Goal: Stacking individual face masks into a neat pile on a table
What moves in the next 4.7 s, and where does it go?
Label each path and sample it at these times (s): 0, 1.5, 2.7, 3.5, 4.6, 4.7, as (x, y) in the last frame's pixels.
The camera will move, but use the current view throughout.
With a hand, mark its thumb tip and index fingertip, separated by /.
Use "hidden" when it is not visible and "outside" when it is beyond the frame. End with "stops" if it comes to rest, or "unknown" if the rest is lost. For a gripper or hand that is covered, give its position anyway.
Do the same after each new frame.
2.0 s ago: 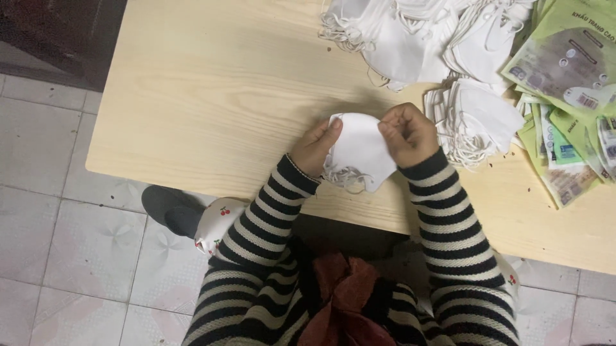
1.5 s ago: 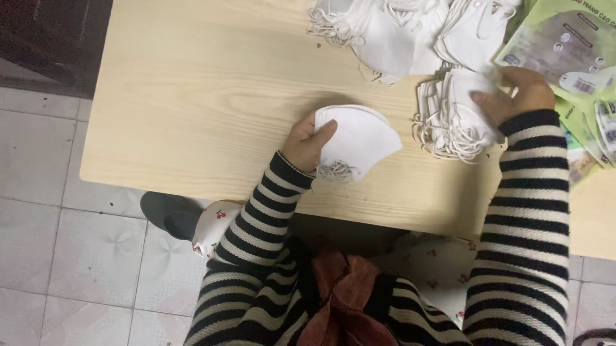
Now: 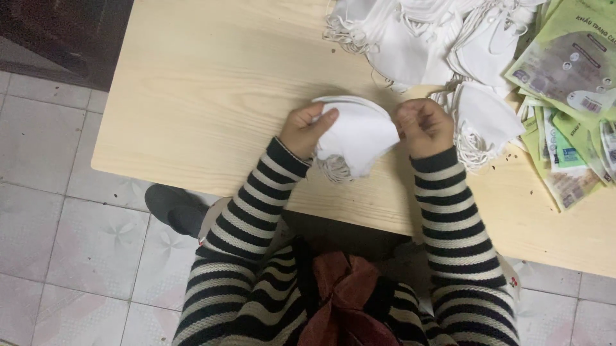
stack of white face masks: (354, 135) (351, 134) (363, 152) (344, 129) stops
left hand: (339, 112)/(344, 110) (334, 114)/(340, 116) (352, 127)/(362, 124) (326, 109)/(334, 106) (325, 110)/(332, 109) (323, 110)/(330, 109)
right hand: (396, 109)/(399, 107) (417, 118)/(419, 117) (380, 136)/(385, 130) (417, 120)/(420, 114) (399, 134)/(413, 121) (399, 134)/(411, 120)

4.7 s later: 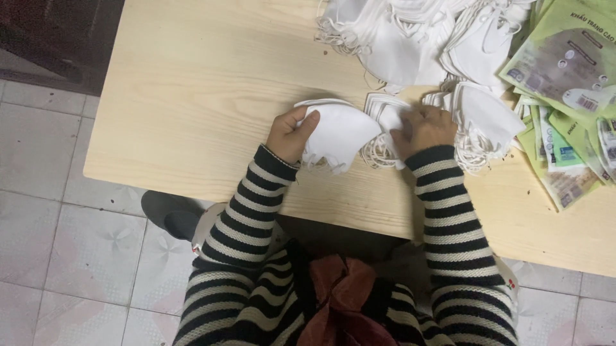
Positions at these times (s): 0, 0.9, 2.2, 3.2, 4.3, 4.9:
stack of white face masks: (337, 131) (333, 130) (342, 143) (334, 135) (327, 125) (344, 145)
left hand: (316, 111)/(322, 111) (312, 113)/(319, 112) (327, 121)/(332, 119) (317, 120)/(323, 118) (299, 104)/(302, 97) (320, 120)/(326, 96)
right hand: (394, 134)/(405, 119) (409, 126)/(420, 116) (393, 133)/(409, 113) (392, 133)/(401, 130) (389, 137)/(405, 115) (405, 122)/(410, 108)

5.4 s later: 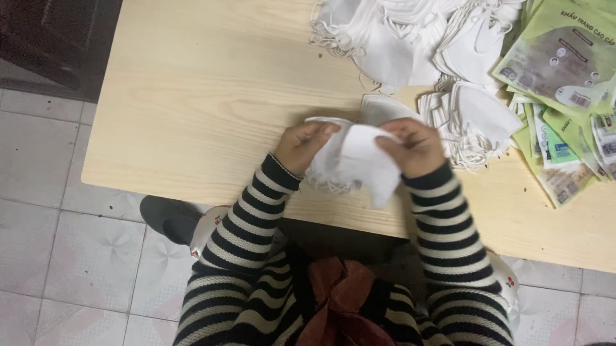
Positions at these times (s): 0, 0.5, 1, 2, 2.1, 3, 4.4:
stack of white face masks: (329, 154) (323, 133) (334, 143) (325, 150) (327, 153) (346, 154) (343, 153)
left hand: (331, 127)/(340, 126) (303, 114)/(307, 110) (313, 118)/(315, 116) (323, 125)/(328, 123) (325, 127)/(333, 127) (330, 129)/(336, 130) (330, 134)/(331, 134)
right hand: (374, 140)/(381, 125) (388, 124)/(399, 104) (385, 138)/(408, 104) (385, 147)/(390, 129) (373, 148)/(375, 133) (386, 128)/(388, 121) (384, 121)/(399, 106)

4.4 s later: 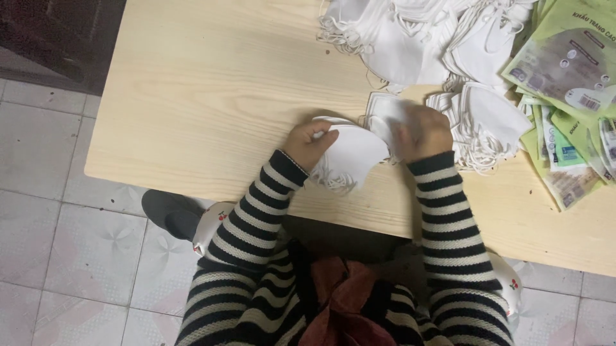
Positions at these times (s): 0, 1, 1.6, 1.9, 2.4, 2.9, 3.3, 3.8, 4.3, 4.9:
stack of white face masks: (349, 152) (344, 148) (349, 152) (350, 152) (348, 150) (333, 149) (349, 152) (353, 153) (352, 153) (341, 152)
white face mask: (393, 119) (407, 118) hidden hidden hidden hidden hidden hidden hidden hidden
white face mask: hidden hidden hidden hidden (390, 120) (375, 145) hidden hidden hidden hidden
white face mask: hidden hidden hidden hidden hidden hidden hidden hidden (389, 118) (401, 142)
left hand: (337, 132)/(338, 132) (324, 123)/(330, 127) (339, 125)/(346, 130) (336, 126)/(344, 131) (336, 123)/(342, 131) (330, 123)/(337, 130) (338, 120)/(346, 129) (338, 127)/(343, 130) stops
right hand: (392, 121)/(407, 105) (441, 104)/(443, 108) (372, 135)/(375, 132) (393, 122)/(410, 110) (405, 126)/(409, 119) (395, 127)/(400, 120) (372, 132)/(374, 132) (394, 129)/(411, 102) (407, 122)/(415, 112) (422, 126)/(435, 116)

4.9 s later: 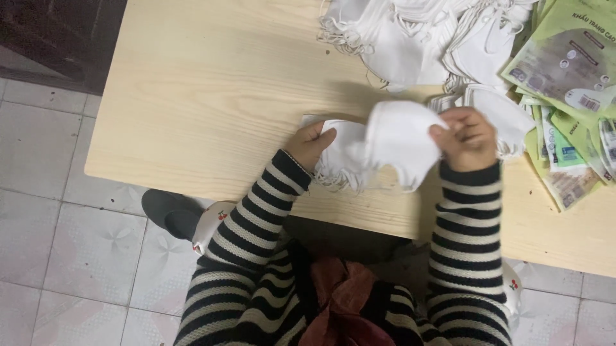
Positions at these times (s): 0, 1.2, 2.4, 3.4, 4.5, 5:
stack of white face masks: (342, 151) (353, 153) (346, 147) (347, 153) (346, 140) (303, 101)
white face mask: (402, 141) (360, 151) hidden hidden hidden hidden
left hand: (336, 128)/(341, 130) (329, 132)/(340, 125) (328, 123)/(327, 122) (340, 124)/(351, 127) (325, 119)/(331, 117) (265, 88)/(271, 82)
right hand: (423, 125)/(436, 114) (383, 130)/(390, 126) (421, 76)/(424, 75) (359, 139)/(362, 129) (370, 96)/(375, 95) (338, 157)/(346, 120)

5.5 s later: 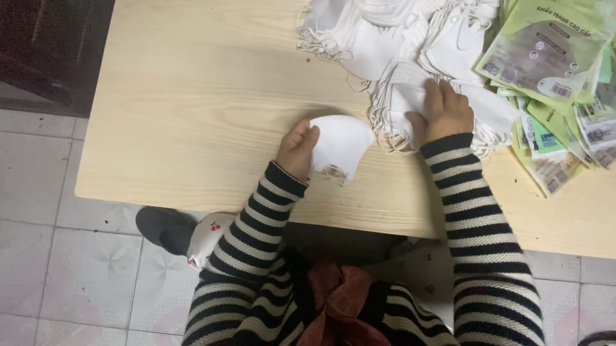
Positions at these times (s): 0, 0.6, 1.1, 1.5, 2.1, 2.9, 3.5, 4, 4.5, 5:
stack of white face masks: (340, 144) (338, 142) (337, 151) (352, 157) (354, 151) (332, 147) (350, 154) (352, 151) (340, 148) (350, 153)
white face mask: hidden (411, 113) (363, 152) hidden hidden hidden hidden hidden hidden hidden
white face mask: hidden hidden hidden hidden hidden hidden hidden hidden (405, 124) (361, 151)
left hand: (316, 127)/(321, 124) (318, 128)/(327, 119) (326, 131)/(336, 122) (333, 138)/(341, 125) (328, 131)/(337, 125) (322, 128)/(331, 126) (333, 133)/(341, 133) (330, 133)/(338, 132) (324, 130)/(331, 128) (323, 126)/(334, 127)
right hand: (408, 117)/(430, 80) (425, 101)/(428, 92) (371, 135)/(374, 132) (363, 139)/(364, 137) (421, 114)/(442, 87) (381, 133)/(391, 125) (374, 130)/(378, 124) (427, 115)/(437, 99) (417, 108)/(431, 98) (375, 136)/(380, 127)

